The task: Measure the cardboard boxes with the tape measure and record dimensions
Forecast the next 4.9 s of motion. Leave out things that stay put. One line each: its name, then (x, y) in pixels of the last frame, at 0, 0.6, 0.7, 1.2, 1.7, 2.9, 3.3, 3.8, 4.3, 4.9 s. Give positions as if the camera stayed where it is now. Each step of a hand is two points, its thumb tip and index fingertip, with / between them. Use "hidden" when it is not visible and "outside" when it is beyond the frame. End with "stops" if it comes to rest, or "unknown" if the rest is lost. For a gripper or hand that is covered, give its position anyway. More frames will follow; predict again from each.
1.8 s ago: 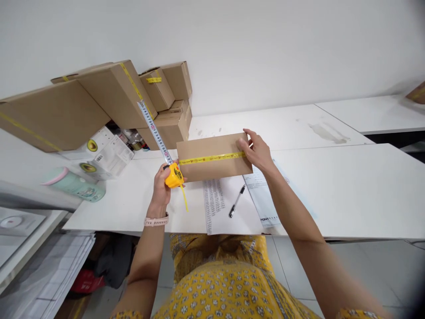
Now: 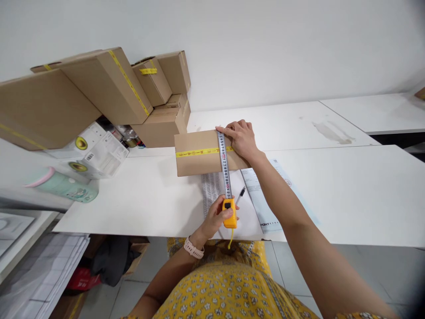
small cardboard box with yellow tape: (210, 153) (210, 167) (210, 171) (213, 170) stops
yellow tape measure: (229, 214) (207, 222) (204, 225) (228, 252) (218, 238) (202, 171) stops
black and clear pen: (239, 198) (239, 198) (239, 198) (239, 198) (239, 198) (245, 204) (253, 212) (280, 234) (232, 219) (238, 203)
left hand: (234, 209)/(233, 202) (212, 223)/(209, 204) (208, 225)/(206, 207) (237, 267)/(235, 243) (226, 255)/(209, 211) (216, 193)/(207, 165) (216, 193)/(208, 166) (214, 219)/(217, 208) (224, 240)/(223, 222) (228, 241)/(227, 223)
right hand: (232, 132)/(216, 128) (227, 147)/(225, 142) (229, 162)/(227, 154) (286, 174)/(281, 151) (238, 226)/(231, 222) (246, 211)/(247, 210) (255, 213)/(254, 208) (282, 238)/(277, 229) (233, 214)/(227, 215) (228, 208)/(229, 211)

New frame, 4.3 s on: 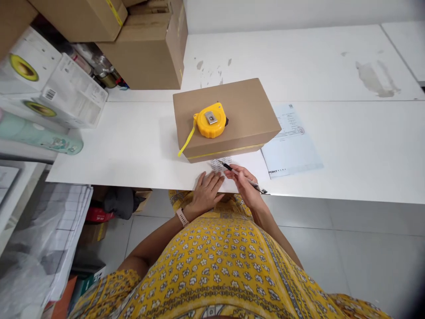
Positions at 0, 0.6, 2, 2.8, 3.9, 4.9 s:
black and clear pen: (244, 177) (250, 159) (243, 165) stops
right hand: (239, 171)/(231, 171) (232, 165)/(232, 168) stops

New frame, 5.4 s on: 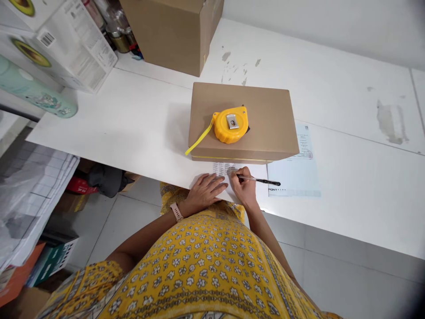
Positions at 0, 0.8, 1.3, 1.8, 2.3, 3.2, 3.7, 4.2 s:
yellow tape measure: (231, 124) (231, 124) (231, 124) (231, 124) (231, 124) (225, 167) (154, 106) (165, 105)
black and clear pen: (257, 179) (257, 179) (257, 179) (269, 187) (266, 182) stops
left hand: (223, 200)/(225, 186) (223, 200)/(225, 185) (223, 200)/(226, 185) (223, 200)/(225, 185) (222, 189)/(227, 183) (242, 182)/(242, 149) (153, 95)/(155, 102) (164, 92)/(166, 97)
right hand: (233, 173)/(236, 178) (233, 173)/(236, 178) (233, 173)/(236, 178) (247, 172)/(248, 176) (277, 176)/(279, 158) (265, 171)/(252, 181) (315, 109)/(307, 131) (290, 112)/(283, 131)

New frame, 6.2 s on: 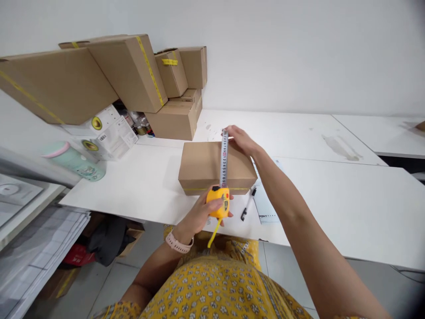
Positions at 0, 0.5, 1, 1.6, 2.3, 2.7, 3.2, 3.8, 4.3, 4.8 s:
small cardboard box with yellow tape: (216, 167) (217, 165) (217, 155) (217, 151) (217, 152) (214, 165) (216, 158) stops
yellow tape measure: (218, 201) (176, 191) (195, 188) (217, 201) (218, 201) (199, 217) (216, 245) (201, 218) (200, 162) (201, 158)
black and clear pen: (248, 204) (248, 204) (248, 204) (248, 204) (248, 204) (248, 204) (248, 204) (248, 204) (250, 203) (263, 216)
left hand: (223, 201)/(225, 192) (182, 189)/(177, 180) (205, 193)/(198, 175) (226, 206)/(221, 191) (229, 208)/(223, 193) (209, 232)/(203, 201) (222, 272)/(223, 228) (209, 235)/(193, 195) (207, 171)/(202, 153) (216, 205)/(220, 197)
right hand: (233, 128)/(230, 136) (247, 169)/(249, 158) (243, 133)/(236, 137) (239, 136)/(224, 128) (237, 133)/(224, 130) (227, 161)/(227, 152) (275, 183)/(267, 172) (254, 209)/(251, 210) (251, 202)/(251, 194) (278, 226)/(275, 230)

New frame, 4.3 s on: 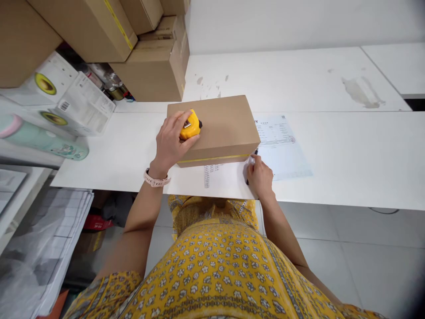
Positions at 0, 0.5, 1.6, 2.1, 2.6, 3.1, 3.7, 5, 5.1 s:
black and clear pen: (251, 167) (284, 194) (242, 168) (241, 168) (239, 169) (241, 170) (242, 170) (247, 166) (246, 165)
left hand: (199, 135)/(191, 113) (213, 173)/(217, 165) (231, 199)/(228, 181) stops
right hand: (250, 165)/(250, 157) (281, 188)/(277, 192) (226, 163)/(227, 166) (227, 167)/(230, 172) (226, 168)/(230, 173) (226, 169)/(230, 173) (227, 168)/(231, 173) (228, 165)/(232, 168) (228, 166)/(232, 170)

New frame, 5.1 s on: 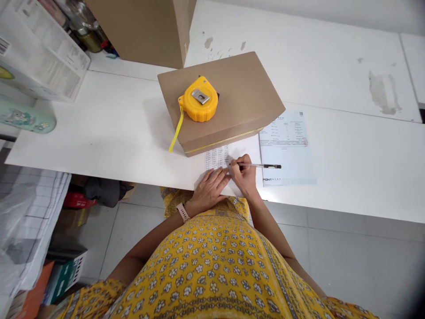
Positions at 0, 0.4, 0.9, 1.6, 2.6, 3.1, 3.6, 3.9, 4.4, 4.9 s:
yellow tape measure: (200, 99) (200, 99) (200, 99) (200, 99) (200, 99) (200, 99) (200, 99) (200, 99) (204, 100) (227, 133)
black and clear pen: (256, 166) (255, 165) (254, 165) (254, 165) (255, 166) (255, 166) (251, 166) (247, 165) stops
left hand: (232, 197)/(229, 176) (232, 197)/(229, 175) (232, 197)/(229, 176) (232, 198)/(229, 176) (232, 198)/(229, 176) (232, 197)/(230, 176) (232, 197)/(230, 178) (215, 149)/(207, 127) (208, 117)/(200, 84) (230, 140)/(225, 106)
right hand: (232, 161)/(237, 166) (232, 161)/(236, 166) (232, 161)/(236, 166) (232, 162)/(236, 166) (233, 162)/(237, 166) (233, 161)/(237, 166) (261, 161)/(253, 150) (261, 162)/(255, 148) (258, 158)/(252, 150) (286, 159)/(279, 150)

